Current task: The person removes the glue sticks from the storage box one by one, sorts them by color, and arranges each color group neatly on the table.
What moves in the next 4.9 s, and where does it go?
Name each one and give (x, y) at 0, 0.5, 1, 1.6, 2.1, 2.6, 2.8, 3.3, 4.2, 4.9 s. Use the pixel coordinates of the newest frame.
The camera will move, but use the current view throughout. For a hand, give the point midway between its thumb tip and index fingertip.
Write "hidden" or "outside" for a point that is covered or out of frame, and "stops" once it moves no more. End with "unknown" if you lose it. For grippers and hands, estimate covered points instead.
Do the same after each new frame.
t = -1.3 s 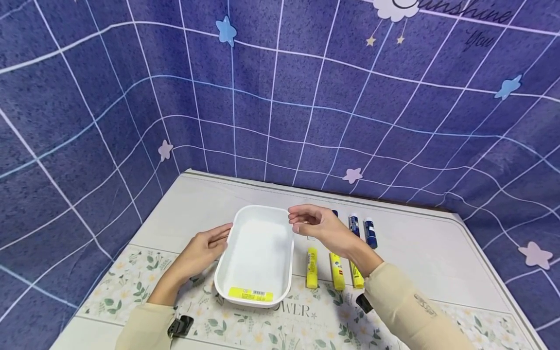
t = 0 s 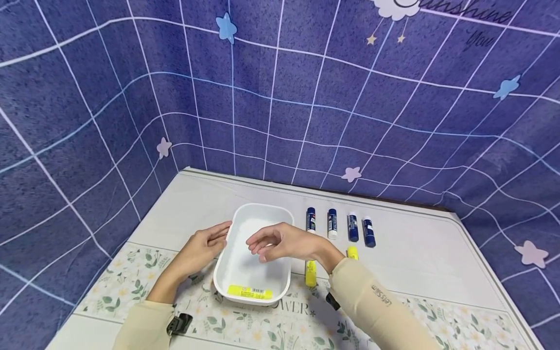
yellow glue stick: (250, 292) (250, 292) (250, 292) (250, 292) (250, 292) (250, 291) (249, 288) (259, 258) (298, 227) (330, 229)
right hand: (248, 252) (244, 268) (240, 283) (237, 292) (236, 293) (234, 291) (235, 285) (245, 254) (288, 219) (323, 220)

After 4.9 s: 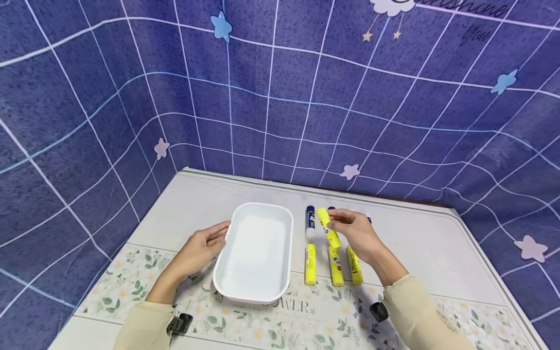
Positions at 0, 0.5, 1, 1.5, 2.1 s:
yellow glue stick: (329, 227) (348, 231) (366, 240) (376, 254) hidden
right hand: (321, 218) (342, 221) (360, 230) (370, 245) unknown

